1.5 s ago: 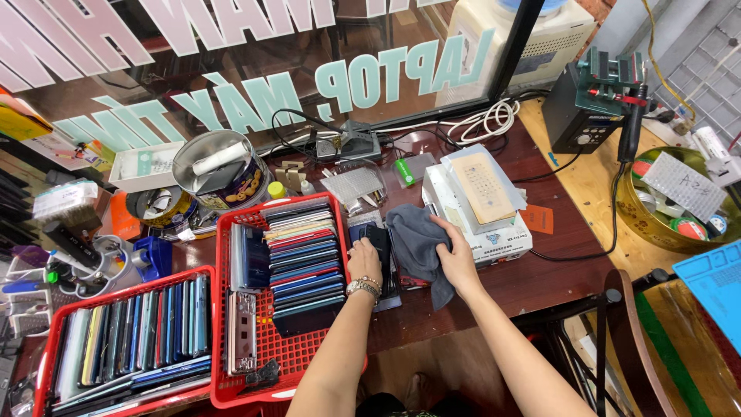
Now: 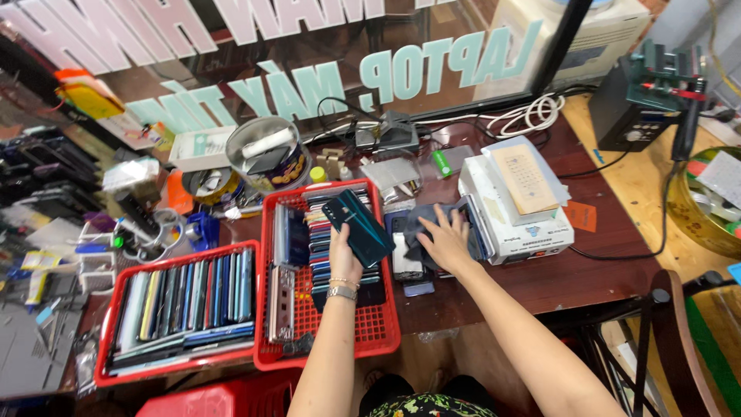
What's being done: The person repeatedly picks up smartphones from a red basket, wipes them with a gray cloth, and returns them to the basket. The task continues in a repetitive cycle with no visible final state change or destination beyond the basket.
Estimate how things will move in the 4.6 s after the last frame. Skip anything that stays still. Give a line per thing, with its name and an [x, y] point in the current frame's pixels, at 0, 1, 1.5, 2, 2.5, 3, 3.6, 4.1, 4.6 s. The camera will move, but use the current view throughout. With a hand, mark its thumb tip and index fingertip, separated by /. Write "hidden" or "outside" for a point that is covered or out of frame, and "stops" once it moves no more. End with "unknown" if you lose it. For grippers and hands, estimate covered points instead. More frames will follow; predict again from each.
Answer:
gray cloth: [431, 235] [437, 238] [434, 228] [471, 221] [422, 205] [397, 223] [440, 228] stops
dark teal phone: [358, 228] [342, 291] [340, 296] [340, 296] [340, 296] [340, 296] hidden hidden hidden
black and silver phone: hidden hidden hidden [408, 229] [419, 241] [370, 219] [340, 242] [343, 297] [346, 299]
left hand: [344, 224]/[344, 210] [318, 291]/[296, 289] [407, 242]/[397, 227] [416, 247]/[390, 223] [421, 224]/[427, 214] [360, 226]/[378, 217] [323, 249]/[332, 239] [302, 303]/[304, 296] [314, 295]/[302, 286]
right hand: [419, 238]/[417, 216] [362, 277]/[354, 264] [446, 238]/[440, 220] [484, 222]/[480, 208] [424, 216]/[425, 202] [411, 241]/[396, 217] [369, 249]/[363, 241] [361, 286]/[353, 285] [362, 287]/[352, 282]

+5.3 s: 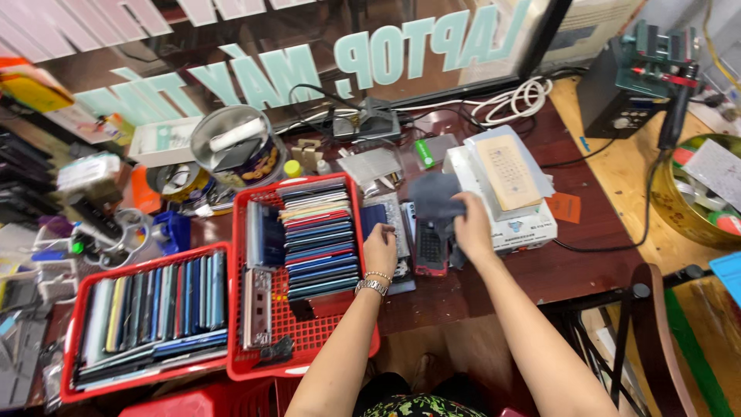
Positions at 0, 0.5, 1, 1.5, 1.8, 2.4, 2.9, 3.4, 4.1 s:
gray cloth: [438, 200] [478, 232] [431, 205] [424, 249] [446, 286] [454, 286] [454, 286] [454, 286] [475, 268]
red phone: [431, 247] [422, 229] [412, 248] [373, 237] [382, 243] [342, 264] [322, 316] [325, 306] [325, 306]
left hand: [389, 234]/[391, 232] [439, 258]/[415, 223] [396, 231]/[419, 234] [350, 236]/[378, 233] [365, 243]/[372, 233] [335, 270]/[333, 262] [289, 315]/[297, 317] [314, 273]/[291, 261] [440, 242]/[410, 225]
right hand: [461, 215]/[456, 197] [495, 244]/[493, 220] [430, 217]/[446, 211] [421, 265]/[418, 247] [448, 309]/[446, 300] [362, 277]/[364, 263] [338, 312]/[326, 307] [378, 267]/[376, 246] [497, 266]/[486, 254]

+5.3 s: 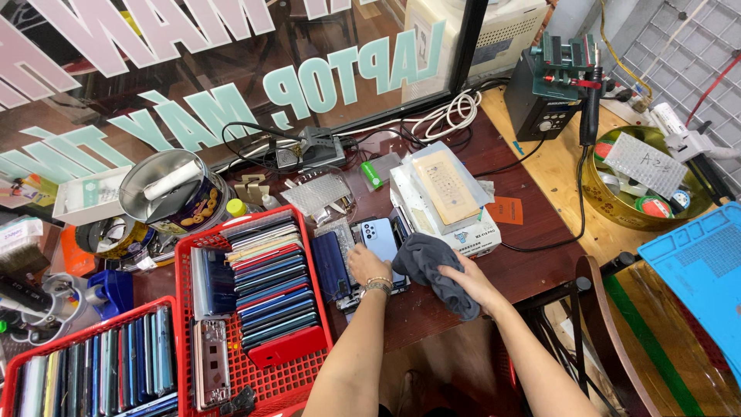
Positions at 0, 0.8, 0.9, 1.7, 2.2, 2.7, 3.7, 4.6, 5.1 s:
gray cloth: [431, 266] [447, 254] [447, 252] [362, 245] [379, 310] [393, 300] stops
blue phone: hidden hidden hidden [347, 293] [322, 298] [285, 337] [285, 351] [273, 346] [277, 342]
left hand: [387, 263]/[361, 250] [400, 248]/[388, 249] [392, 245]/[383, 249] [351, 283]/[358, 267] [326, 305]/[325, 279] [284, 340]/[287, 318] [271, 365]/[250, 352] [264, 354]/[215, 337] [261, 353]/[224, 325]
right hand: [440, 267]/[438, 253] [462, 255]/[462, 237] [458, 254]/[461, 234] [355, 263]/[378, 237] [390, 344]/[373, 306] [302, 324]/[298, 311] [302, 350]/[308, 350] [292, 340]/[307, 329] [292, 344]/[308, 331]

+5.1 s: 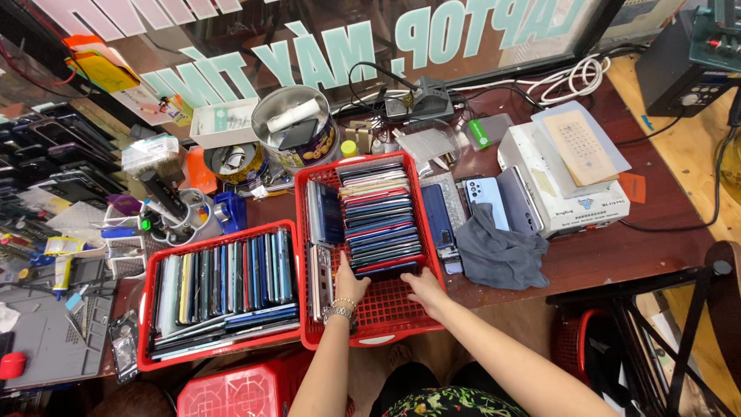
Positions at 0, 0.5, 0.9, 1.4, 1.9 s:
left hand: [368, 280]/[336, 250] [367, 283]/[336, 254] [361, 275]/[347, 246] [361, 270]/[338, 246] [468, 209]/[462, 200]
right hand: [402, 275]/[412, 268] [402, 282]/[401, 242] [404, 267]/[396, 240] [436, 242]/[439, 210] [528, 234]/[522, 218]

